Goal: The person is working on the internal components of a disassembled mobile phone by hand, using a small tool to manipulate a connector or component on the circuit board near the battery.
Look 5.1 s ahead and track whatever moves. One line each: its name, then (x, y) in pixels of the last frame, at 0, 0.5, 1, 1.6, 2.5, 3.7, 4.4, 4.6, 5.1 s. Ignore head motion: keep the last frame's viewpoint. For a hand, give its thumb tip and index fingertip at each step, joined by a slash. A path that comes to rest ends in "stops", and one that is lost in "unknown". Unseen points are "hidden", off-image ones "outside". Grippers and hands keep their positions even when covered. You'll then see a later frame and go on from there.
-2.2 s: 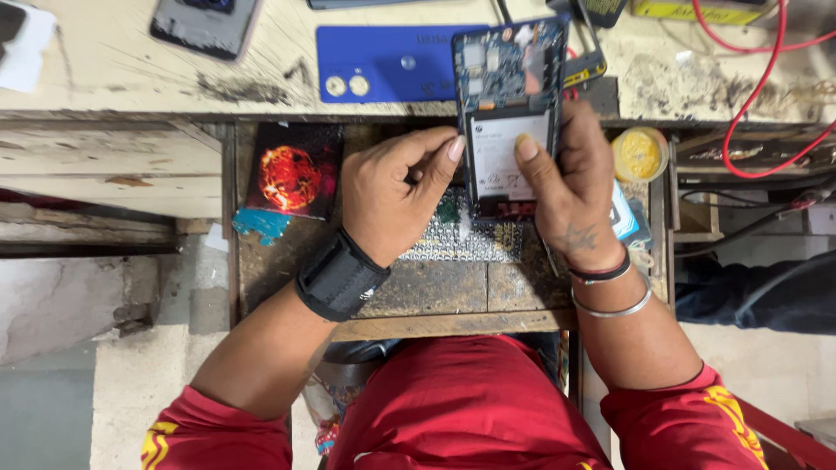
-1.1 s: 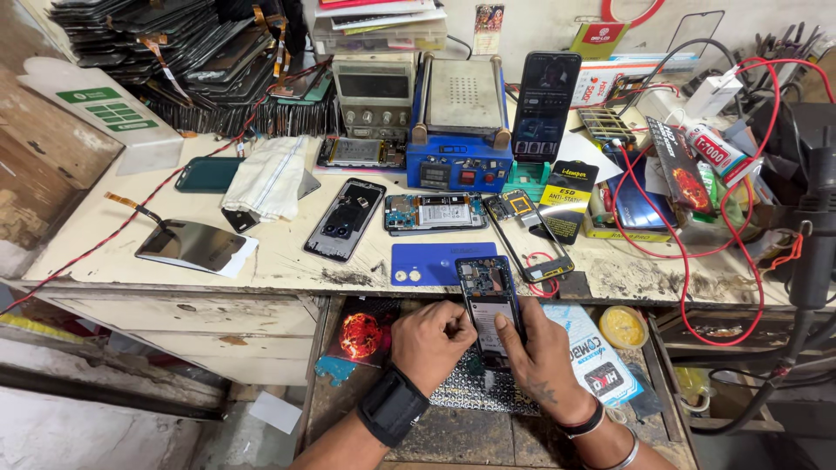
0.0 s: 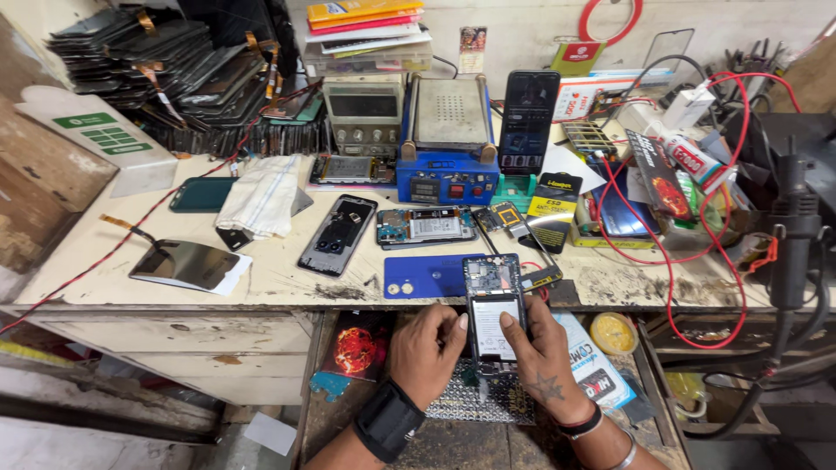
opened blue phone with exposed circuit board and white battery: (495, 313) (491, 314) (494, 312) (492, 315) (492, 313) (491, 313) (477, 337) (473, 328) (493, 356)
left hand: (465, 321)/(453, 322) (465, 317)/(462, 318) (465, 318)/(460, 321) (471, 320)/(463, 322) (469, 321)/(464, 322) (476, 325)/(475, 329) (477, 325)/(485, 317) (474, 315)/(482, 313) (494, 336)/(507, 335)
right hand: (503, 316)/(504, 304) (500, 321)/(501, 305) (500, 318)/(501, 305) (503, 320)/(507, 303) (503, 319)/(505, 304) (507, 320)/(503, 308) (497, 354)/(498, 343) (549, 305)/(545, 303) (626, 306)/(624, 317)

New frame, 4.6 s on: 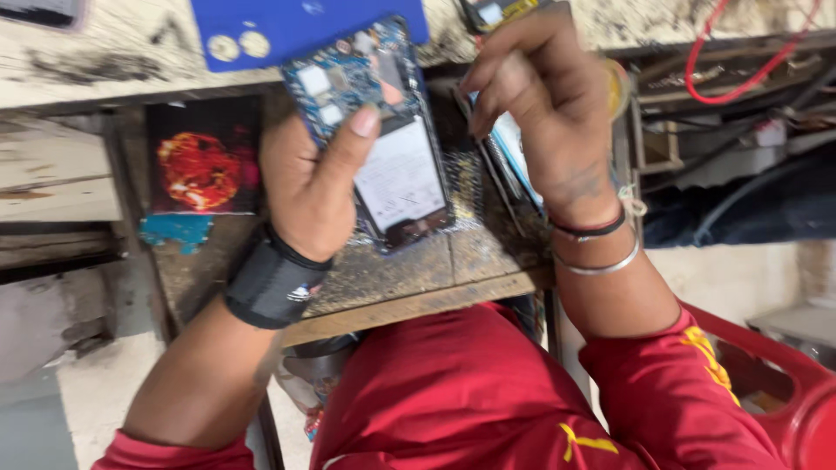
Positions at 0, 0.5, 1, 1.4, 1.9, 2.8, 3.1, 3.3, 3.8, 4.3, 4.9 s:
opened blue phone with exposed circuit board and white battery: (372, 137) (413, 174) (427, 206) (424, 209) (380, 177) (436, 200) (443, 216) (444, 221) (433, 229) (432, 232) (439, 232)
left hand: (370, 113)/(389, 104) (414, 143)/(435, 136) (435, 172)/(451, 165) (427, 174)/(447, 166) (357, 135)/(396, 122) (439, 185)/(445, 194) (454, 191)/(442, 207) (456, 193)/(444, 206) (448, 194)/(460, 201) (447, 192)/(466, 195) (454, 193)/(471, 198)
right hand: (514, 79)/(503, 72) (643, 67)/(628, 87) (594, 62)/(589, 66) (569, 85)/(566, 91) (467, 231)/(468, 216) (524, 196)/(525, 197) (521, 208)/(524, 206) (533, 198)/(540, 196) outside outside outside

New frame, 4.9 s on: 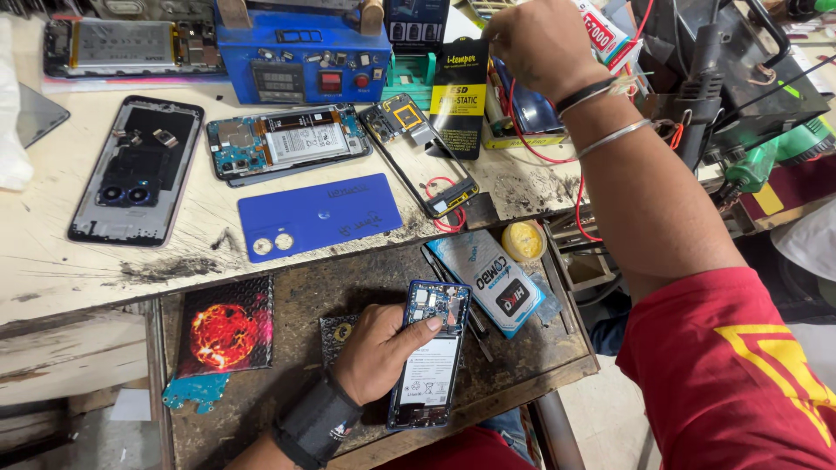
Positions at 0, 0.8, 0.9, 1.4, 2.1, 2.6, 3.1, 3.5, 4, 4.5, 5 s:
opened blue phone with exposed circuit board and white battery: (430, 354) (427, 354) (425, 354) (426, 356) (423, 355) (425, 357) (422, 354) (412, 321) (419, 316) (420, 317) (422, 322)
orange-handled brush: hidden hidden hidden hidden hidden hidden hidden (466, 255) (483, 264) (480, 273) (479, 277)
glossy dark blue phone back cover: (533, 104) (533, 104) (533, 104) (533, 104) (526, 76) (515, 78) (483, 87) stops
left hand: (438, 320)/(450, 323) (436, 321)/(449, 320) (436, 321)/(449, 321) (437, 321)/(449, 322) (434, 322)/(446, 324) (434, 326)/(445, 328) (430, 324)/(443, 322) (411, 299)/(421, 292) (419, 295)/(427, 283) (425, 296)/(415, 301) (424, 300)/(424, 290)
right hand: (496, 45)/(489, 40) (531, 31)/(527, 33) (533, 27)/(526, 29) (495, 23)/(494, 15) (502, 15)/(530, 7) unknown

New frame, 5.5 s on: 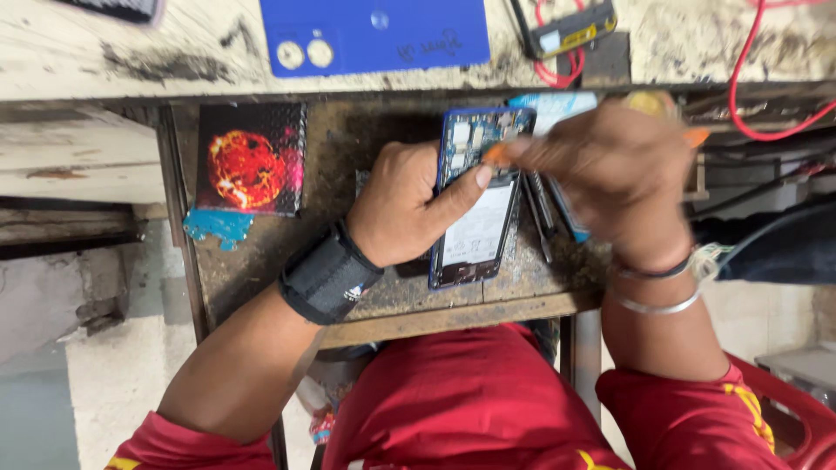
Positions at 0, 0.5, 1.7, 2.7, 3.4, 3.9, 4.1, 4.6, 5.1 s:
opened blue phone with exposed circuit board and white battery: (479, 196) (482, 195) (472, 193) (468, 197) (462, 203) (463, 201) (461, 204) (466, 205) (462, 213)
orange-handled brush: (594, 145) (590, 138) (568, 162) (596, 141) (578, 151) (587, 148) (549, 161) (606, 151) outside
left hand: (490, 171)/(488, 164) (487, 177)/(482, 171) (486, 188)/(473, 169) (482, 189)/(473, 172) (481, 190)/(473, 175) (479, 186)/(466, 175) (480, 189)/(470, 173) (483, 188)/(473, 176) (481, 191)/(485, 168)
right hand: (540, 155)/(514, 146) (526, 157)/(514, 143) (513, 169)/(500, 164) (521, 168)/(506, 154) (521, 172)/(497, 158) (525, 172)/(497, 154) (508, 183)/(477, 168) (522, 170)/(500, 153) outside

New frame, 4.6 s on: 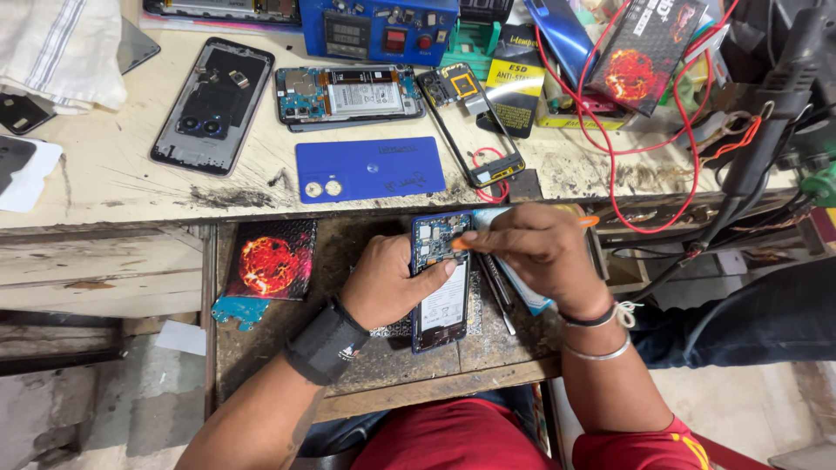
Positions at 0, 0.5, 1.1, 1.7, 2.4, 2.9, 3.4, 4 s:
orange-handled brush: (525, 232) (630, 152) outside outside stops
right hand: (477, 251)/(460, 240) (623, 126)/(649, 92) outside outside outside outside outside outside

